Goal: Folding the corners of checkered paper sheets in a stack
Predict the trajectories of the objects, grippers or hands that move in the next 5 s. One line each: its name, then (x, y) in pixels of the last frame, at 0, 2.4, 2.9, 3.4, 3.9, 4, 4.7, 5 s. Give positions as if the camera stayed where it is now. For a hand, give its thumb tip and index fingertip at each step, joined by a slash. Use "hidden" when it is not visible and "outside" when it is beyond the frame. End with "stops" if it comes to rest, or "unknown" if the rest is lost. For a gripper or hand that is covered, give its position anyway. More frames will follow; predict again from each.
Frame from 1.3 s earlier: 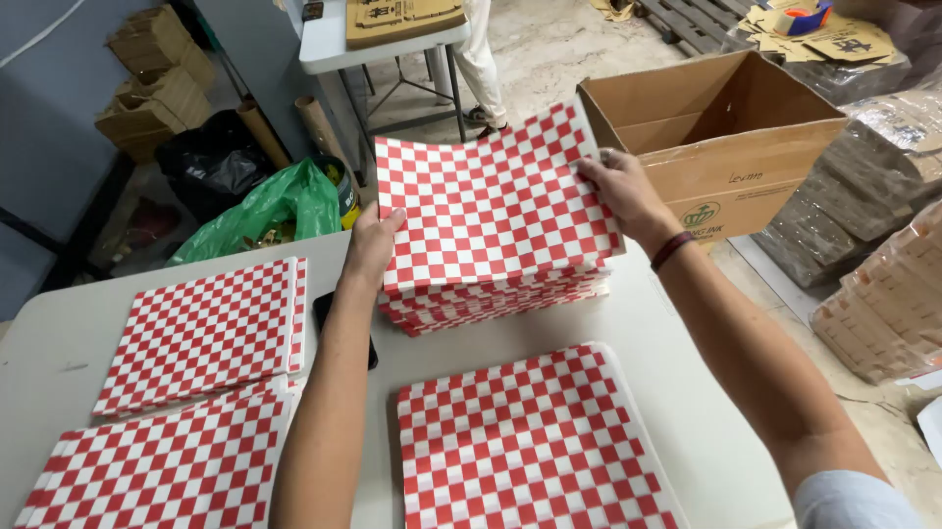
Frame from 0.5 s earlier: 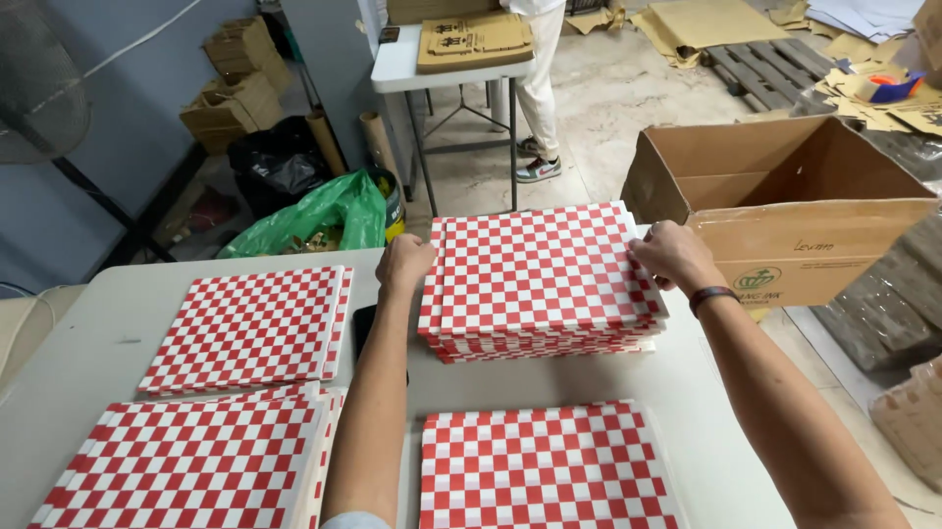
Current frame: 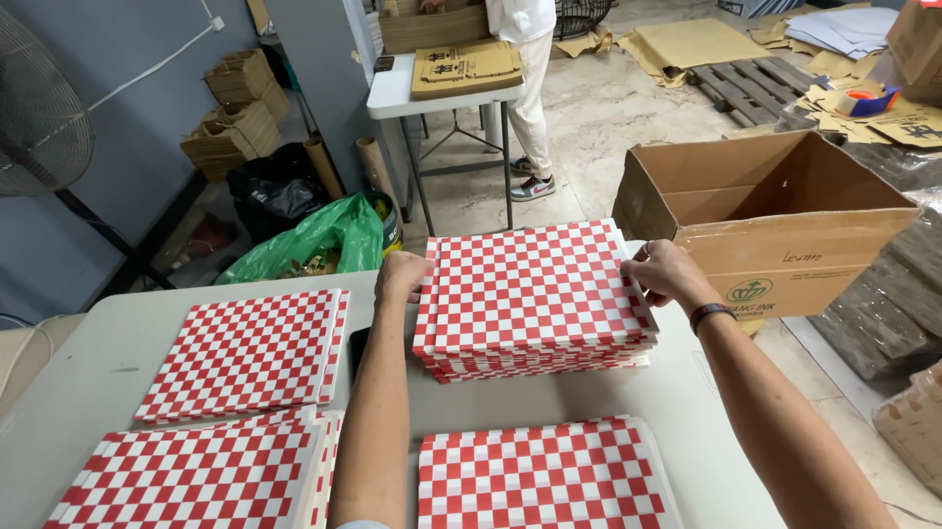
left hand: (434, 272)/(427, 269) (472, 430)/(461, 433) (440, 430)/(464, 396) (559, 445)/(561, 406) (572, 444)/(571, 406) (539, 435)/(524, 408) (514, 441)/(512, 425) (494, 421)/(518, 381)
right hand: (623, 267)/(635, 269) outside outside (650, 464)/(662, 484) (649, 459)/(669, 453) outside/(658, 507) outside (626, 508)/(619, 462)

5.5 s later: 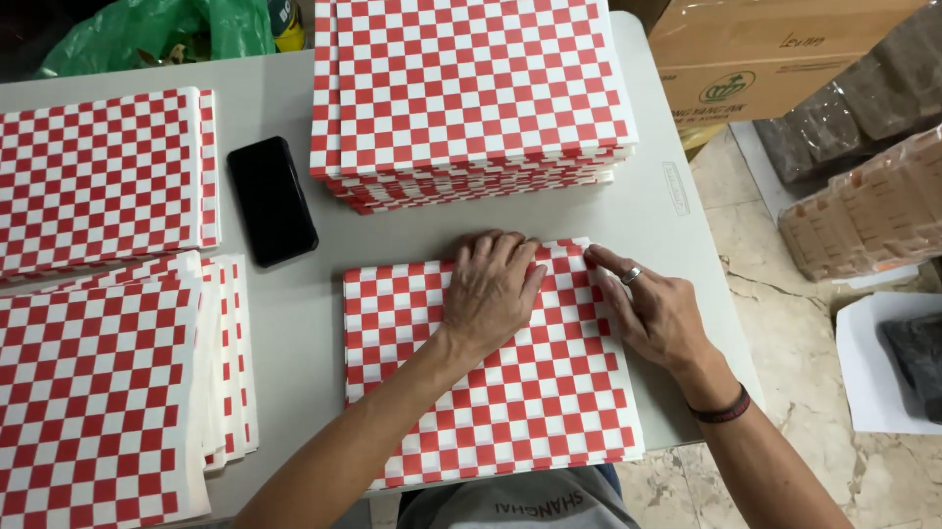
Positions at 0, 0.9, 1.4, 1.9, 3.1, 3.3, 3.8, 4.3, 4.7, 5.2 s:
left hand: (542, 273)/(536, 245) (413, 274)/(394, 282) (534, 274)/(525, 241) (516, 260)/(508, 293) (521, 265)/(500, 297) (530, 276)/(504, 292) (516, 268)/(500, 300) (517, 281)/(516, 297) (485, 294)/(455, 224) (402, 341)/(349, 295)
right hand: (603, 277)/(584, 247) (495, 493)/(493, 457) (584, 281)/(572, 240) (645, 273)/(619, 229) (615, 272)/(590, 231) (607, 289)/(584, 242) (622, 280)/(597, 236) (624, 274)/(605, 245) (611, 278)/(608, 276) (571, 326)/(615, 346)

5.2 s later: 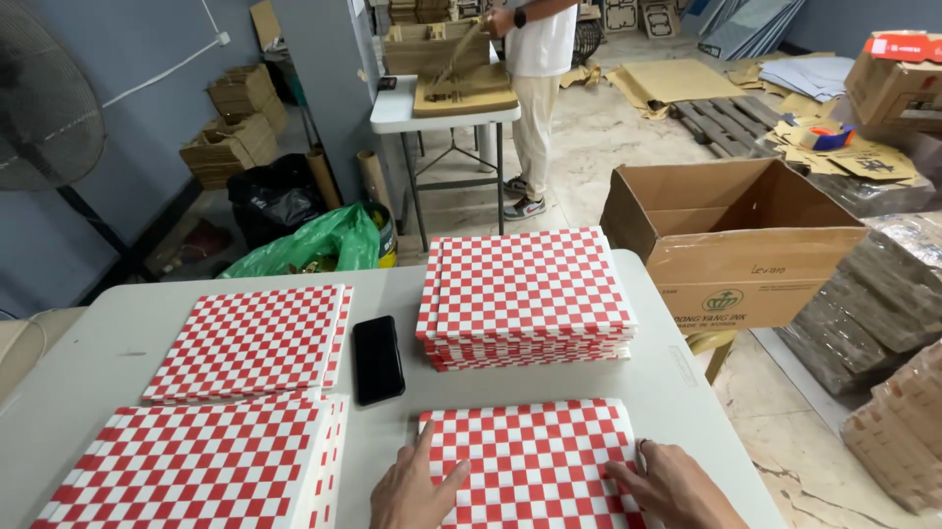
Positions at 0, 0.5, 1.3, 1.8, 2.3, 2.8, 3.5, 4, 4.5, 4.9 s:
left hand: (466, 461)/(428, 424) (524, 427)/(506, 393) (543, 421)/(565, 394) (569, 400)/(573, 387) (581, 430)/(576, 406) (567, 425)/(566, 424) (563, 400)/(555, 430) (560, 393)/(554, 435) (554, 390)/(552, 413) (570, 409)/(551, 433)
right hand: (605, 466)/(647, 489) (607, 461)/(610, 424) (609, 430)/(597, 393) (604, 422)/(587, 393) (645, 414)/(627, 385) (640, 412)/(622, 386) (634, 420)/(609, 389) (640, 420)/(616, 392) (656, 416)/(629, 387) (630, 424)/(607, 396)

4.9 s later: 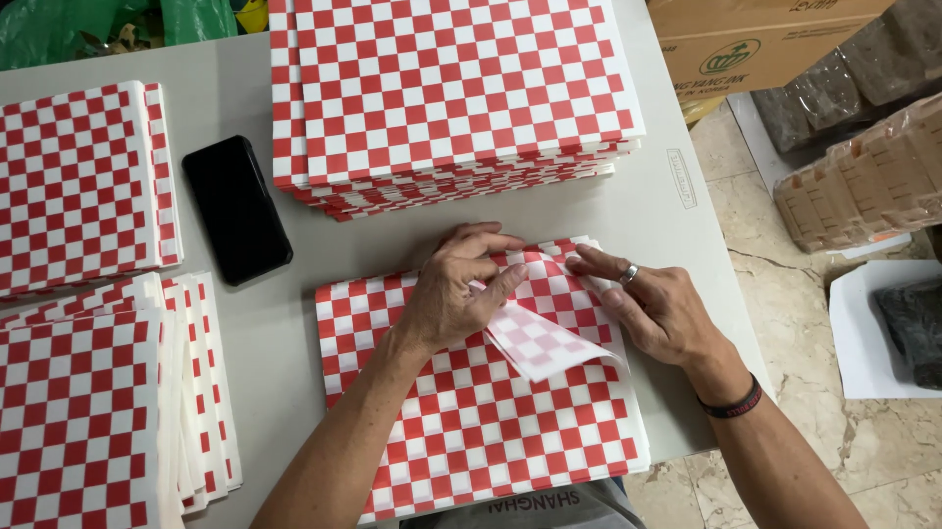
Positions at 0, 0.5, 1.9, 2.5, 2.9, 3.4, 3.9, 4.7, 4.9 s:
left hand: (526, 273)/(500, 300) (514, 264)/(498, 305) (521, 294)/(535, 287) (543, 302)/(550, 284) (537, 303)/(541, 299) (507, 267)/(514, 285) (526, 283)/(496, 304) (511, 257)/(504, 304) (530, 274)/(501, 302)
right hand: (609, 289)/(577, 245) (629, 274)/(597, 232) (597, 269)/(579, 267) (569, 294)/(592, 306) (603, 279)/(587, 288) (655, 356)/(578, 274) (615, 309)/(577, 256) (643, 287)/(601, 238) (627, 289)/(590, 242)

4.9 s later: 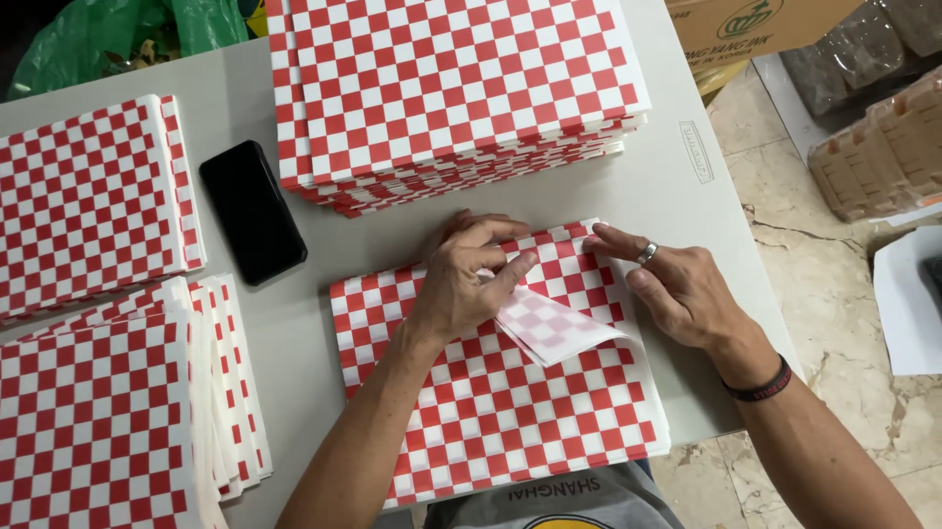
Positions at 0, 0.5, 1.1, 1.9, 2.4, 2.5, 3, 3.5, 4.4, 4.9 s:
left hand: (535, 260)/(508, 290) (524, 259)/(515, 253) (537, 269)/(517, 274) (537, 260)/(513, 282) (533, 255)/(517, 290) (535, 255)/(517, 288) (514, 249)/(510, 280) (538, 266)/(521, 270) (542, 275)/(548, 249) (543, 277)/(543, 272)
right hand: (634, 271)/(596, 225) (668, 266)/(626, 212) (630, 287)/(597, 233) (640, 281)/(603, 230) (639, 264)/(604, 223) (630, 270)/(596, 227) (656, 262)/(617, 216) (627, 270)/(602, 221) (594, 262)/(601, 268) (630, 240)/(616, 248)

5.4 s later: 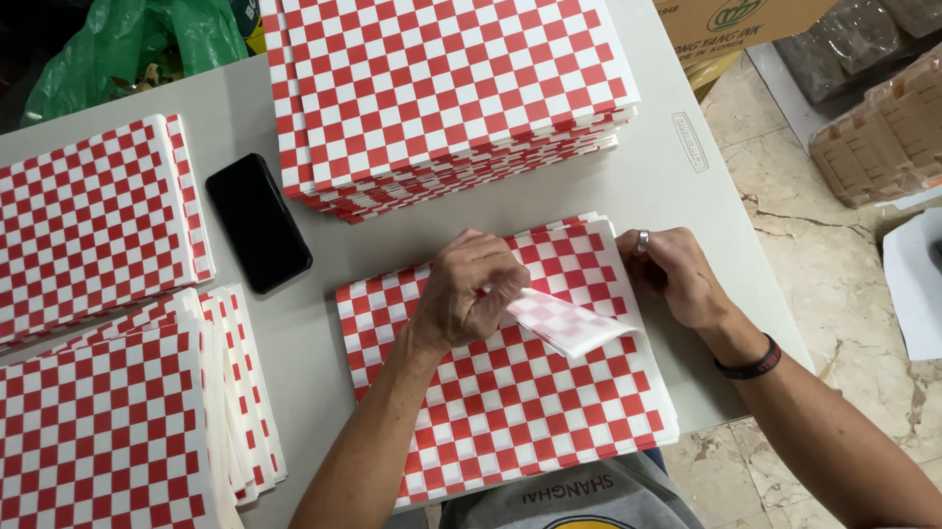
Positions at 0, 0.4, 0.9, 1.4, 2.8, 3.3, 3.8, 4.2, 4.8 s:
left hand: (528, 275)/(520, 296) (516, 253)/(512, 287) (538, 272)/(528, 265) (535, 270)/(537, 236) (536, 266)/(542, 235) (540, 268)/(543, 251) (523, 275)/(517, 294) (537, 265)/(542, 239) (547, 266)/(550, 256)
right hand: (651, 239)/(601, 267) (648, 231)/(600, 259) (595, 252)/(593, 260) (592, 260)/(598, 268) (585, 266)/(592, 274) (578, 271)/(598, 281) (596, 254)/(594, 261) (594, 257)/(595, 265) (582, 269)/(592, 277)

